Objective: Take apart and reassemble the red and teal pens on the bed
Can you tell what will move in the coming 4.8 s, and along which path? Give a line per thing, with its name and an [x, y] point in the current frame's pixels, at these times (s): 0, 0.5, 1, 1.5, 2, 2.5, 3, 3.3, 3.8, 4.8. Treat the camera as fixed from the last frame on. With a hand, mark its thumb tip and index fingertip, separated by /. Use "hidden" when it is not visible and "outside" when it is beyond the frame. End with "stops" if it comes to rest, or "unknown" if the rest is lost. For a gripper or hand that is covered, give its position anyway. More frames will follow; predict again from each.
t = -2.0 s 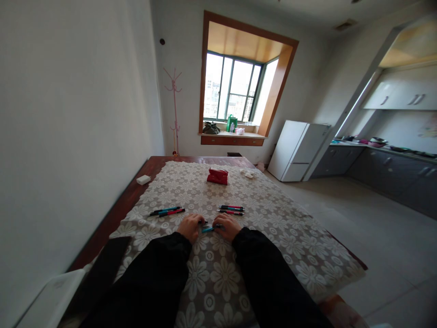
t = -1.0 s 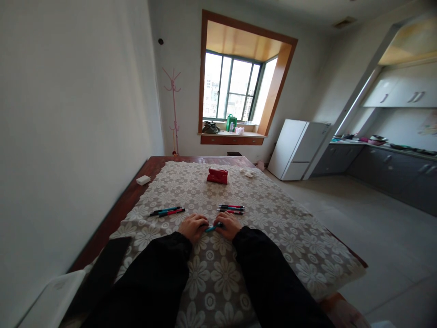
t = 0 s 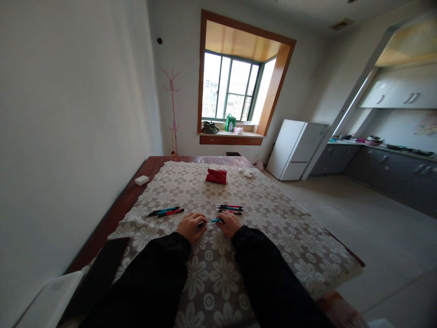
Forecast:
teal pen barrel: [216, 220] [212, 226] [212, 228] [211, 228] [212, 228] [211, 229] [209, 232] [211, 228] [212, 228] [212, 219]
right hand: [217, 222]/[217, 222] [212, 229]/[213, 226] [212, 230]/[211, 227] [213, 229]/[212, 227] [213, 230]/[212, 228] [212, 230]/[210, 229] [210, 233]/[209, 230] [212, 229]/[210, 227] [211, 227]/[210, 227] [215, 221]/[215, 220]

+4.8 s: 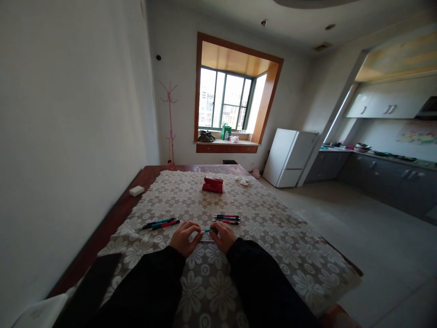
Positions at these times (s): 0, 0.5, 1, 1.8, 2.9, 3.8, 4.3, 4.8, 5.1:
teal pen barrel: [208, 231] [209, 230] [213, 225] [215, 224] [214, 227] [227, 222] [226, 222] [224, 220] [206, 227]
left hand: [201, 233]/[202, 233] [198, 232]/[198, 231] [107, 266]/[107, 250] [134, 250]/[130, 238] [191, 235]/[195, 233] [189, 239]/[192, 236] [119, 263]/[118, 252] [131, 254]/[130, 240] [186, 233]/[189, 229]
right hand: [212, 232]/[211, 231] [212, 232]/[209, 230] [214, 227]/[211, 225] [215, 224]/[214, 222] [215, 227]/[216, 218] [223, 222]/[223, 216] [221, 223]/[219, 218] [221, 222]/[220, 215] [207, 220]/[209, 215]

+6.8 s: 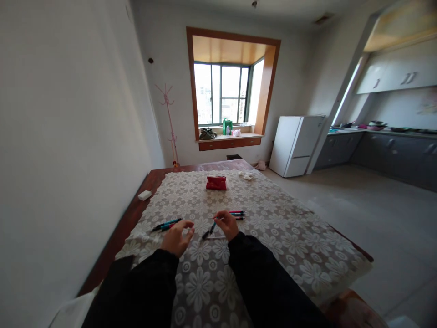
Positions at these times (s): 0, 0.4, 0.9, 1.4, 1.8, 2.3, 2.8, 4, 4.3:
teal pen barrel: [214, 226] [207, 230] [197, 225] [199, 226] [198, 228] [204, 230] [204, 231] stops
thin pen refill: [216, 238] hidden hidden hidden hidden [220, 217] [219, 217] [209, 228] [207, 234]
left hand: [193, 230]/[194, 227] [208, 234]/[209, 231] [195, 226]/[199, 222] [197, 228]/[200, 224] [198, 229]/[201, 224] [204, 231]/[206, 227] [204, 233]/[207, 228] [205, 231]/[207, 230] [202, 229]/[203, 231]
right hand: [215, 220]/[217, 218] [209, 227]/[212, 224] [209, 236]/[203, 230] [211, 238]/[207, 236] [212, 237]/[212, 235] [218, 216]/[217, 215] [221, 215]/[222, 213] [207, 230]/[209, 229] [209, 238]/[207, 238]

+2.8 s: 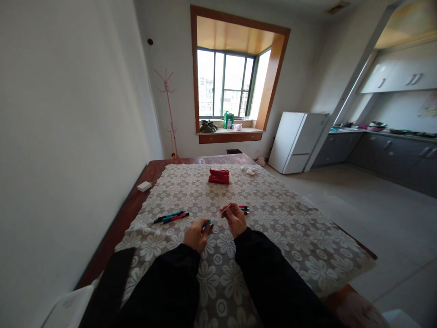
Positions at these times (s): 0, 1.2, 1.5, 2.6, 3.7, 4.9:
black pen tip section: [209, 229] [209, 229] [209, 229] [209, 229] hidden [216, 216]
thin pen refill: [225, 210] [214, 222] [211, 228] [219, 217] [211, 224] hidden
right hand: [227, 208]/[228, 207] [212, 223]/[214, 223] [213, 232]/[211, 232] [218, 215]/[217, 214] [212, 223]/[213, 222] [219, 215]/[221, 210]

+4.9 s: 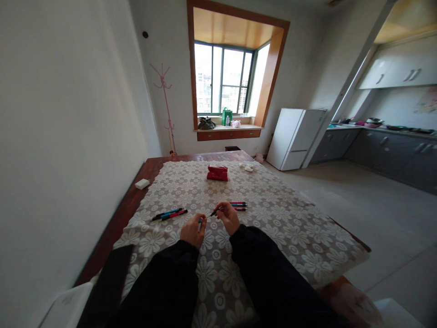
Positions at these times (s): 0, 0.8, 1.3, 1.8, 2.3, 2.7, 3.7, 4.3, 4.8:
teal pen barrel: [200, 223] [203, 221] [204, 221] [204, 222] [205, 221] [208, 222] stops
black pen tip section: [214, 212] [208, 219] [209, 220] [210, 221] [210, 220] [211, 222] [210, 221] [211, 220] hidden
right hand: [217, 211]/[219, 207] [211, 218]/[211, 216] [210, 217]/[215, 222] [212, 216]/[215, 220] [212, 216]/[216, 222] [212, 217]/[216, 226] stops

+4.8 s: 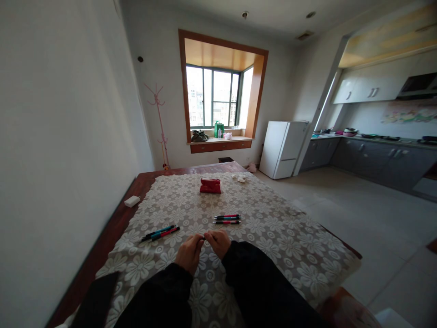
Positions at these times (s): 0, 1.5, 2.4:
teal pen barrel: [203, 238] [225, 223] [225, 222]
left hand: [201, 241]/[203, 244] [163, 239]/[168, 230] [167, 239]/[174, 232]
right hand: [205, 234]/[211, 246] [234, 223]/[234, 221] [234, 222]/[232, 210]

